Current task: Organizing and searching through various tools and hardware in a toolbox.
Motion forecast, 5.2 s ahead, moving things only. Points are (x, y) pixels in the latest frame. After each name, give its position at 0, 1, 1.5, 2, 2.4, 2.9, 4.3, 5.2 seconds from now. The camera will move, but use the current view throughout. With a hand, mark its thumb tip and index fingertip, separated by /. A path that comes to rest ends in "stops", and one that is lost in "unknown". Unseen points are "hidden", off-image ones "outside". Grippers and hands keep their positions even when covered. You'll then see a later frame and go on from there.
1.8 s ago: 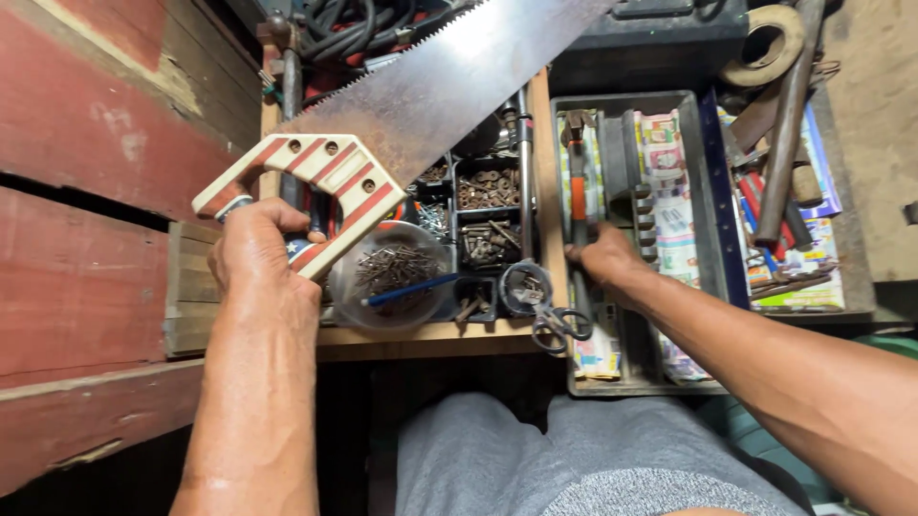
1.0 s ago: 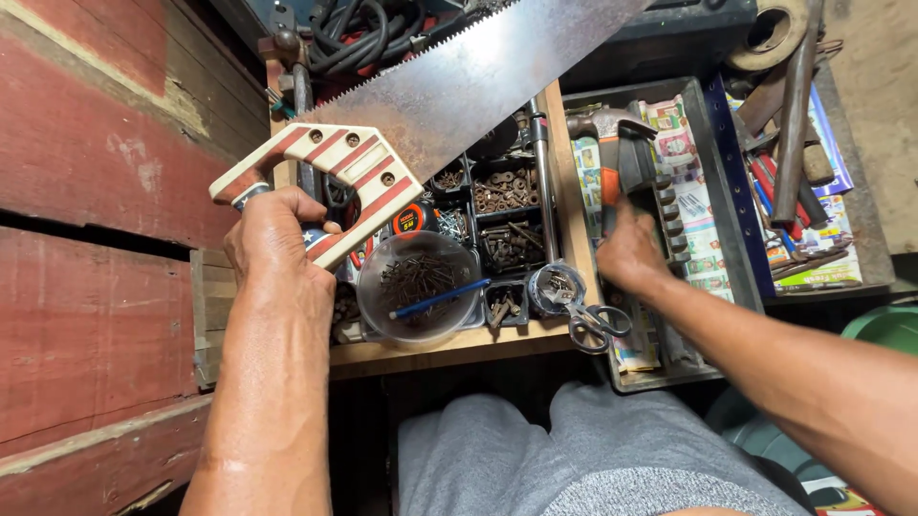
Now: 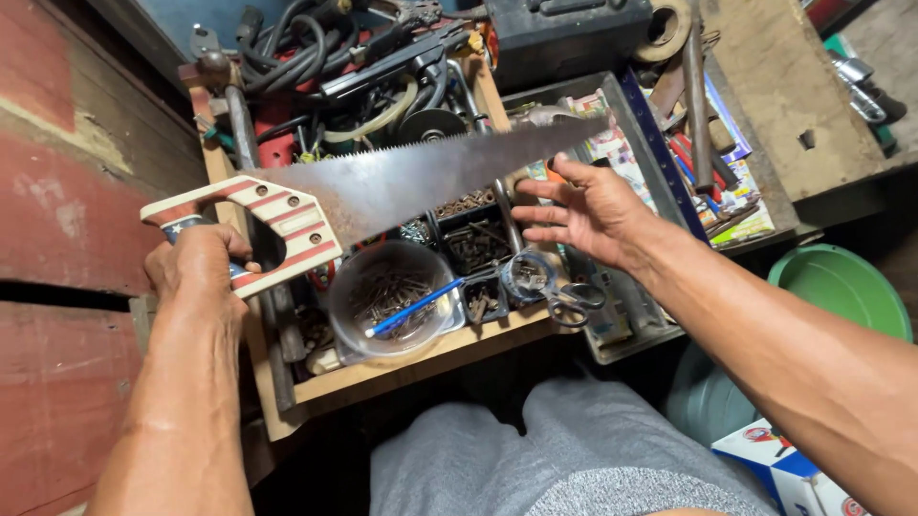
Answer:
hand saw with stars-and-stripes handle: (370, 193) (351, 205) (344, 206) (360, 206) stops
bunch of thin metal drill bits: (729, 221) (729, 221) (729, 221) (729, 221) (726, 215) (721, 239) (733, 232) (731, 199)
left hand: (234, 243)/(225, 239) (229, 246)/(200, 245) (237, 264)/(128, 264) (504, 197)/(469, 164) (579, 191)/(563, 167) (556, 232)/(543, 206) (622, 253)/(602, 230) (631, 252)/(613, 229)
right hand: (561, 158)/(540, 174) (596, 216)/(586, 210) (718, 197)/(713, 190) (807, 163)/(801, 151) (720, 223)/(729, 204) (727, 236)/(728, 222) (742, 247)/(726, 236) (729, 214)/(724, 224)

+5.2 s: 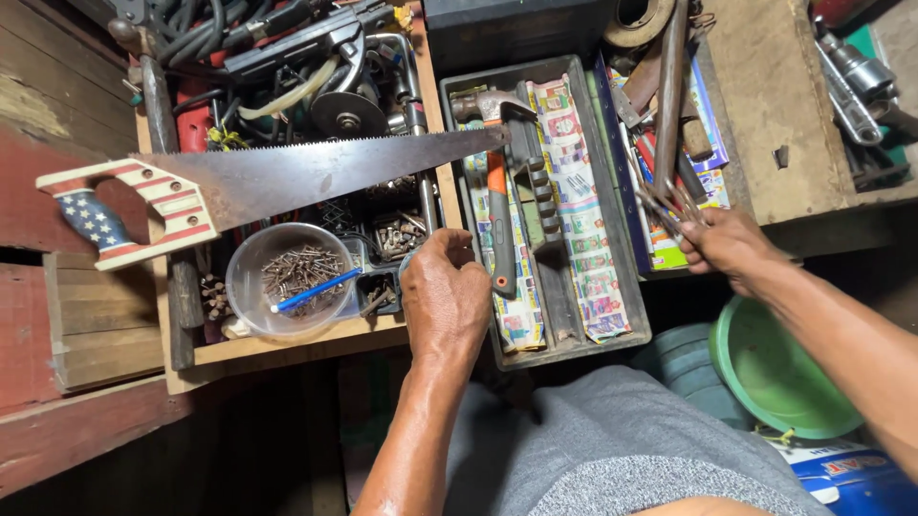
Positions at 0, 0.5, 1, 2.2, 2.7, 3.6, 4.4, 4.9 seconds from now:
adze with long wooden handle: (673, 79) (677, 61) (686, 44) (651, 88) (654, 96) (687, 89) (708, 81) (713, 79)
bunch of thin metal drill bits: (674, 211) (755, 159) stops
red can with black lid: (846, 9) (846, 9) (846, 9) (846, 9) (846, 9) outside outside outside
left hand: (465, 266)/(464, 238) (461, 255)/(462, 225) (457, 240)/(462, 211) (695, 144)/(674, 118) (673, 160)/(657, 143) (710, 151)/(697, 142) (721, 137)/(711, 131) (724, 142)/(714, 136)
right hand: (681, 226)/(679, 237) (657, 157)/(675, 153) (649, 128)/(655, 131) (690, 218)/(677, 234) (847, 80)/(859, 79) outside (849, 84)/(866, 53) (867, 89)/(877, 98)

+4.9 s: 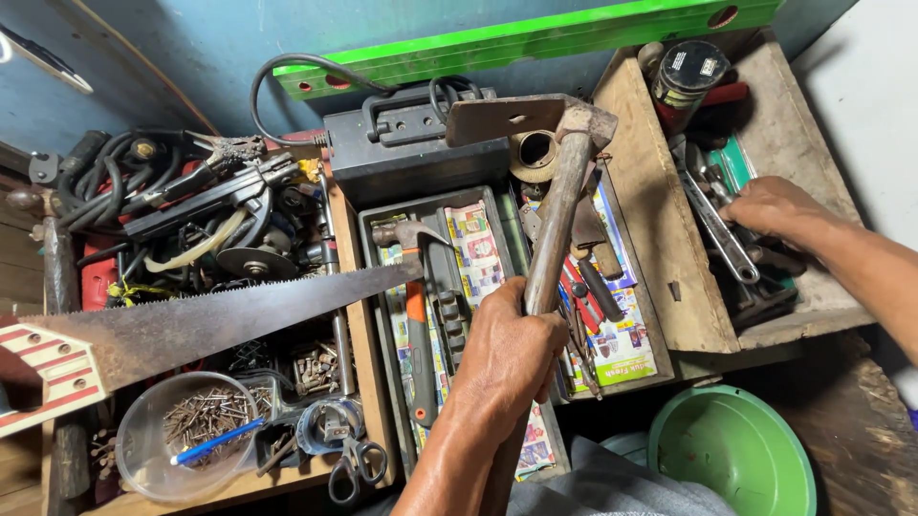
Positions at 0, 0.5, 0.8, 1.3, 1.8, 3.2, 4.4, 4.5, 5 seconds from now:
adze with long wooden handle: (548, 258) (553, 257) (541, 257) (540, 269) (539, 272) (806, 148) (802, 177) (802, 179) (764, 181)
silver adjustable wrench: (720, 232) (718, 232) (737, 212) (752, 229) stops
chrome socket wrench: (720, 193) (719, 200) (731, 200) (749, 200) (753, 206) stops
left hand: (554, 329)/(553, 313) (558, 330)/(554, 312) (555, 326)/(554, 308) (557, 337)/(556, 322) (560, 336)/(560, 321) (768, 346)/(715, 238) (526, 374)/(515, 337) (527, 373)/(517, 338) (537, 354)/(530, 328)
right hand: (730, 212)/(742, 218) (705, 234)/(727, 204) (722, 217)/(738, 195) (747, 223)/(770, 191) (759, 183)/(770, 158) (761, 189)/(764, 156) (773, 136)/(768, 130) (764, 147)/(747, 127) (730, 146)/(740, 148)

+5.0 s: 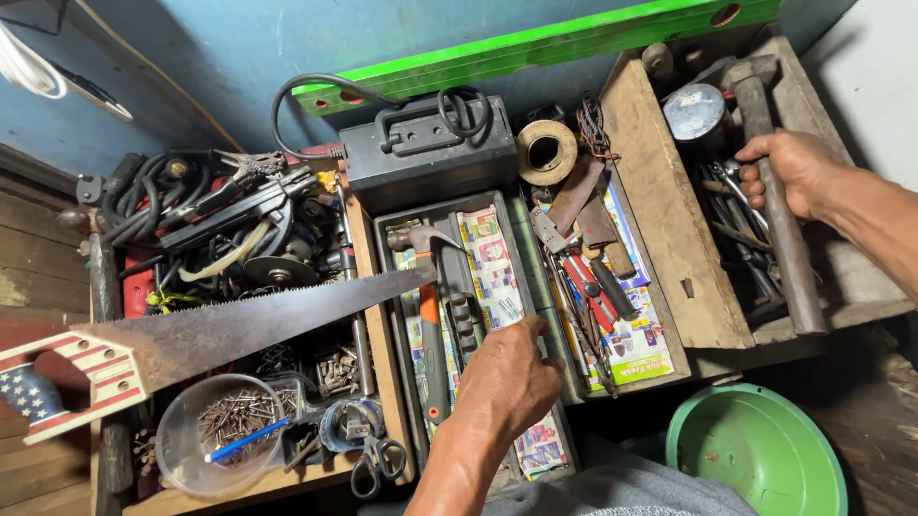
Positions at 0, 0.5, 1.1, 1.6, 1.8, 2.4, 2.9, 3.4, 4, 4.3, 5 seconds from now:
claw hammer with orange and gray handle: (430, 320) (430, 320) (430, 320) (430, 320) (430, 320) (430, 320) (430, 320) (430, 320) (430, 320) (423, 327) (474, 299)
adze with long wooden handle: (775, 186) (779, 187) (775, 188) (782, 186) (783, 193) (768, 194) (673, 258) stops
left hand: (550, 362)/(544, 336) (544, 374)/(526, 340) (536, 388)/(516, 353) (532, 392)/(515, 356) (520, 397)/(502, 361) (432, 468)/(426, 426) (333, 481)/(336, 446) (308, 508)/(317, 473) outside/(308, 506) outside outside/(292, 493)
right hand: (740, 152)/(750, 153) (737, 156)/(747, 154) (752, 195)/(785, 219) (758, 176)/(767, 193) (781, 194)/(778, 201) (787, 247)/(830, 209) (517, 389)/(529, 355) (493, 436)/(508, 404) (421, 411)/(431, 388) (394, 414)/(420, 390) (435, 400)/(450, 387)

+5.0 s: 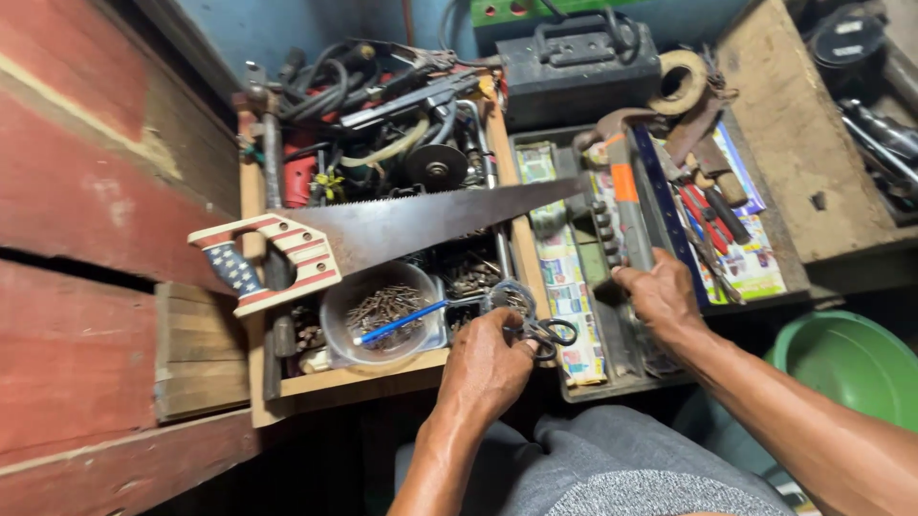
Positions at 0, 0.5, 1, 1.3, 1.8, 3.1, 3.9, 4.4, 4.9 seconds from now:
hand saw with stars-and-stripes handle: (380, 229) (380, 229) (388, 247) (390, 242) (394, 232) (478, 81) (562, 15) outside outside
claw hammer with orange and gray handle: (627, 201) (676, 205) (668, 210) (655, 215) (661, 211) (669, 212) (630, 223) (634, 230) (634, 230)
left hand: (531, 338)/(520, 324) (388, 285)/(355, 257) (312, 291)/(294, 272) (351, 304)/(310, 254) (319, 283)/(317, 249) (395, 110)/(379, 89) (489, 22)/(479, 14) outside outside
right hand: (616, 273)/(625, 266) (673, 279)/(678, 278) (659, 280)/(662, 282) (642, 283)/(644, 287) (642, 282)/(645, 287) (678, 270)/(678, 277) (663, 288)/(667, 269) (700, 292)/(704, 277) (714, 306)/(716, 293)

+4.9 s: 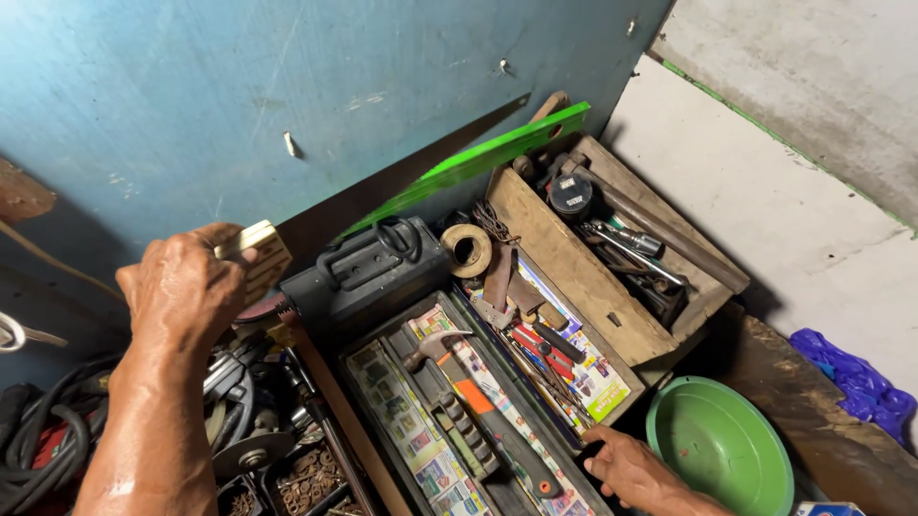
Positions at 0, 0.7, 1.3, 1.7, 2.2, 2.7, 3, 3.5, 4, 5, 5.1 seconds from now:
hand saw with stars-and-stripes handle: (337, 208) (340, 228) (328, 233) (342, 255) stops
claw hammer with orange and gray handle: (482, 409) (482, 409) (482, 409) (482, 409) (482, 409) (482, 409) (482, 409) (501, 425) (503, 400) (505, 497) (485, 501)
left hand: (246, 253)/(238, 237) (252, 249)/(238, 236) (242, 289)/(195, 236) (328, 392)/(296, 350) outside outside outside outside outside outside/(540, 505) outside
right hand: (589, 464)/(586, 442) (598, 466)/(597, 444) (586, 465)/(586, 444) (572, 472)/(570, 446) outside outside outside (548, 508)/(544, 452) (550, 476)/(551, 462) outside outside

